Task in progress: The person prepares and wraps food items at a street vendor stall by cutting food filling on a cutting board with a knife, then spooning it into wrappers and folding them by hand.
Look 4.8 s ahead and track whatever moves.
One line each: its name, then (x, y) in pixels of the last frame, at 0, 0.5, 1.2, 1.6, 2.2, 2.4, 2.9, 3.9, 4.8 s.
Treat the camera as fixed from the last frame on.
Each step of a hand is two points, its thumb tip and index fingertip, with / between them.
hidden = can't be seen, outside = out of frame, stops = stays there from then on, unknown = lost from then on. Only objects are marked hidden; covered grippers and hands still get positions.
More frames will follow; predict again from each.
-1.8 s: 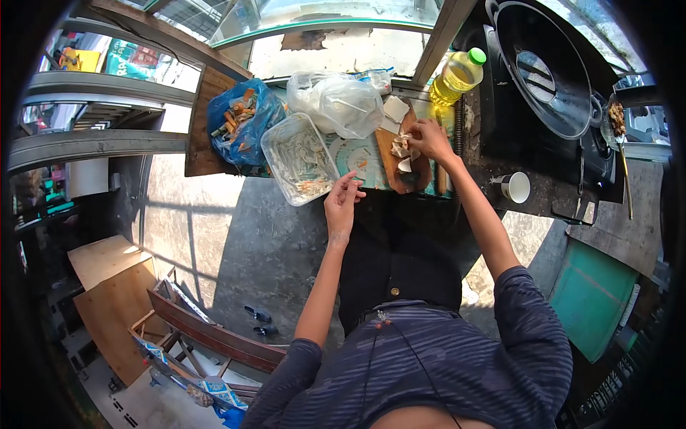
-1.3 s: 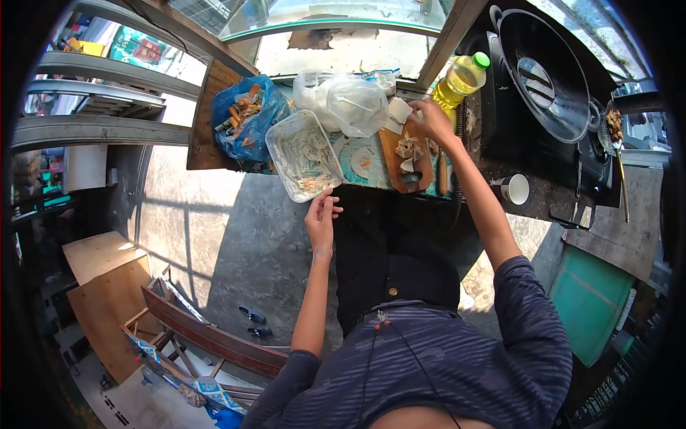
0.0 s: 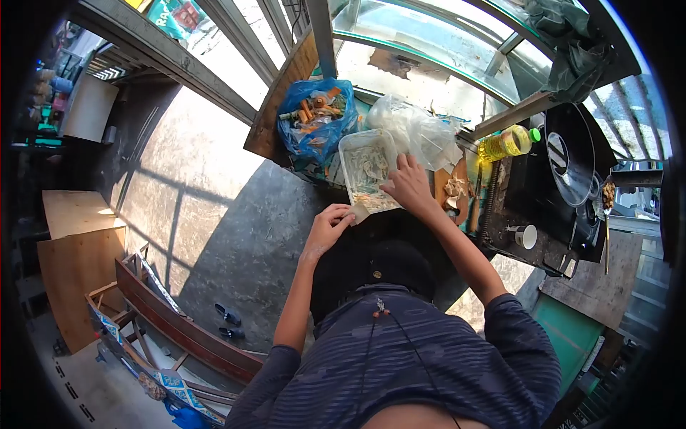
metal spoon: (377, 196) (391, 181) (376, 187) (400, 166) (401, 189) (432, 181) (386, 186) hidden hidden
square wonton wrapper: (358, 213) (357, 225) (357, 229) (355, 186) (370, 174) (360, 161) (366, 171) (404, 191) (489, 222)
left hand: (353, 215)/(354, 212) (345, 229)/(353, 223) (344, 230)/(351, 226) (345, 187)/(356, 185) (352, 171)/(369, 169) (342, 163)/(358, 159) (348, 173)/(365, 169) (393, 183)/(399, 186) (489, 222)/(488, 216)
right hand: (384, 186)/(393, 176) (403, 180)/(404, 182) (385, 189)/(391, 191) (415, 181)/(416, 186) (414, 204)/(414, 204) (440, 201)/(435, 206) (404, 200)/(402, 205) (413, 202)/(414, 183) (493, 229)/(498, 213)

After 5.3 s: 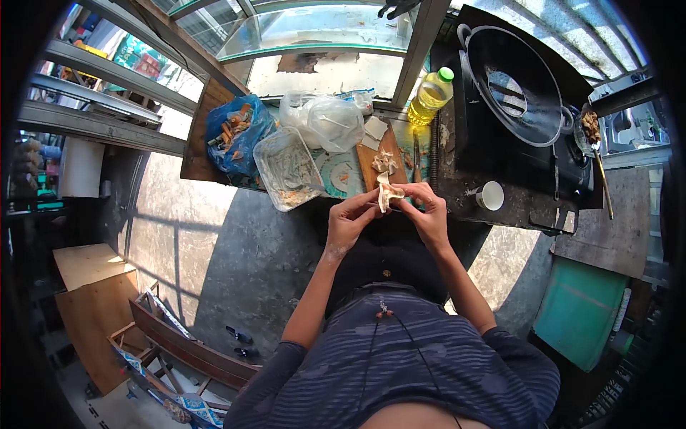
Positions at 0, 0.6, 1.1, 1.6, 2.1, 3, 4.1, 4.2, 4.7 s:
metal spoon: hidden (307, 186) (307, 186) (307, 186) (307, 186) hidden (289, 177) (291, 175) (276, 165)
square wonton wrapper: (388, 194) (377, 212) (383, 191) (398, 180) hidden hidden hidden hidden hidden
square wonton wrapper: (375, 128) (375, 128) (375, 128) (375, 128) (370, 122) (235, 186) (249, 214) (249, 213) (234, 188)
left hand: (378, 211)/(379, 189) (371, 220)/(372, 206) (378, 204)/(375, 188) (353, 206)/(351, 192) (320, 207)/(318, 194) (254, 191)/(261, 192) (269, 222)/(274, 217) (268, 222)/(274, 216) (250, 188)/(262, 186)
right hand: (398, 203)/(396, 188) (388, 216)/(383, 202) (395, 194)/(393, 184) (412, 187)/(409, 177) (372, 133)/(381, 118) (263, 181)/(275, 177) (290, 190)/(293, 193) (293, 188)/(297, 190) (291, 177)/(289, 178)

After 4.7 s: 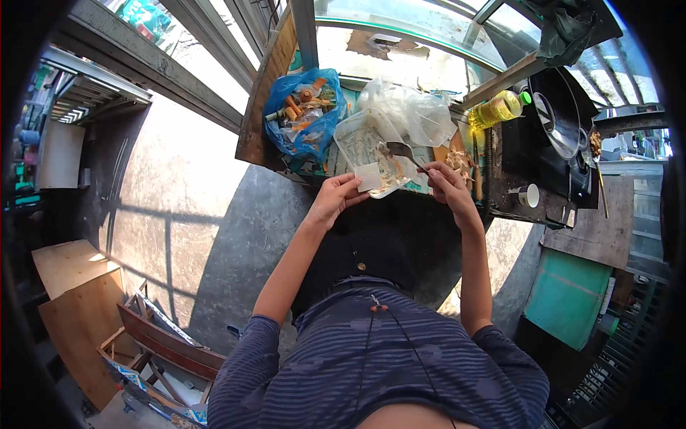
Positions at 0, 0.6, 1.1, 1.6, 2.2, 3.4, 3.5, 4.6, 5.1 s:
metal spoon: (407, 156) (408, 178) (415, 169) hidden hidden (399, 170) stops
square wonton wrapper: (368, 177) (391, 173) (399, 157) (470, 167) (513, 179) hidden hidden hidden hidden
left hand: (359, 178)/(366, 176) (369, 171)/(380, 168) (372, 158)/(380, 152) (437, 168)/(437, 166) (476, 195)/(475, 173) (406, 199)/(405, 183) (397, 199)/(396, 182) (335, 176)/(340, 163) (336, 181)/(340, 169)
right hand: (431, 171)/(421, 171) (429, 196)/(423, 192) (429, 173)/(426, 162) (454, 183)/(455, 161) (488, 190)/(487, 176) (461, 148)/(463, 140) (457, 139)/(460, 130) (454, 132)/(458, 129) (454, 128)/(453, 125)

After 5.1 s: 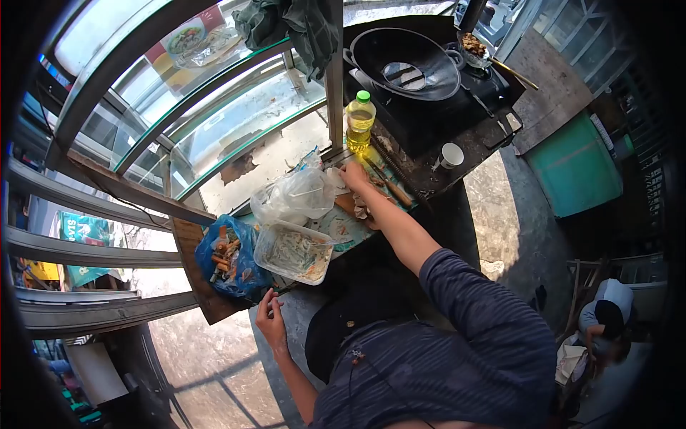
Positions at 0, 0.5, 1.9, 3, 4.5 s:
metal spoon: (324, 245) (324, 245) hidden (320, 257) (312, 235)
square wonton wrapper: (337, 177) (341, 173) (325, 293) (324, 306) (302, 295)
left hand: (274, 300)/(271, 289) (309, 275)/(304, 265) (323, 298)/(322, 294) (322, 312)/(323, 308) (295, 297)/(303, 292)
right hand: (340, 173)/(339, 169) (347, 161)/(349, 160) (317, 239)/(315, 236) (319, 255)/(323, 249) (325, 242)/(328, 240)

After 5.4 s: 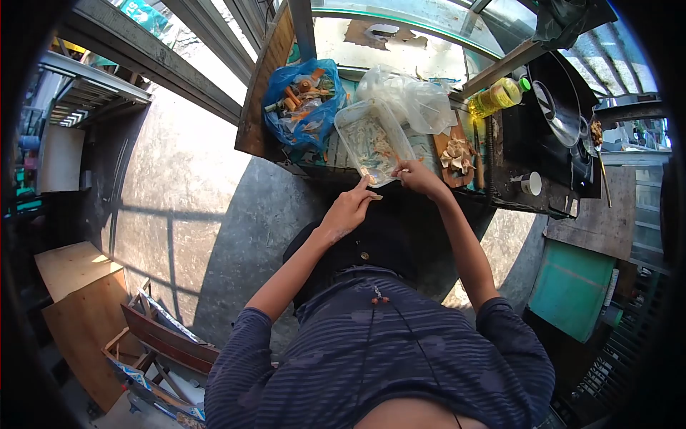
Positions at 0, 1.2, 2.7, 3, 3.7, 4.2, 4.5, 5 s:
metal spoon: (390, 172) (399, 171) (412, 154) (399, 157) hidden hidden hidden hidden
square wonton wrapper: (375, 197) (363, 171) (374, 134) (373, 134) (370, 140) (354, 144) (365, 142) (397, 145)
left hand: (369, 201)/(376, 196) (347, 162)/(360, 161) (362, 135)/(368, 132) (359, 137)/(368, 131) (357, 141)/(366, 135) (340, 146)/(350, 141) (351, 142)/(361, 136) (382, 144)/(384, 138)
right hand: (396, 172)/(393, 175) (427, 179)/(423, 175) (444, 165)/(442, 159) (423, 163)/(420, 154) (404, 147)/(405, 140) (410, 150)/(404, 140) (409, 149)/(404, 139) (412, 156)/(410, 141)

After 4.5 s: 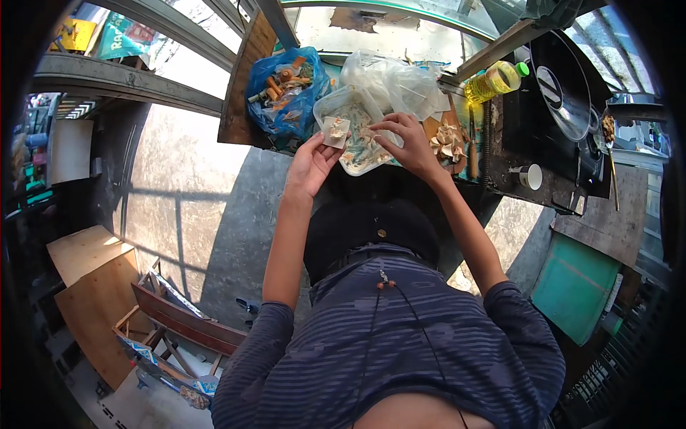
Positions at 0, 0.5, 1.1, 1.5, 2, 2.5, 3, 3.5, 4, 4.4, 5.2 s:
square wonton wrapper: (336, 132) (365, 136) (424, 150) (458, 173) (468, 178) (437, 119) hidden hidden hidden hidden hidden
square wonton wrapper: hidden hidden (446, 102) (446, 102) (446, 102) (446, 102) (441, 99) (442, 99) (451, 94) (335, 160) (346, 187)
left hand: (321, 133)/(333, 126) (348, 135)/(354, 128) (416, 153)/(418, 140) (453, 183)/(452, 164) (462, 194)/(464, 178) (420, 192)/(419, 177) (399, 197)/(396, 184) (381, 190)/(381, 176) (325, 171)/(325, 159) (326, 153)/(342, 155) (341, 192)/(343, 187)
right hand: (378, 139)/(375, 129) (379, 148)/(378, 132) (436, 158)/(435, 143) (467, 179)/(467, 167) (475, 182)/(474, 175) (443, 133)/(442, 129) (448, 106)/(452, 97) (447, 103)/(448, 98) (452, 96)/(454, 97) (351, 161)/(342, 153) (403, 144)/(402, 141)

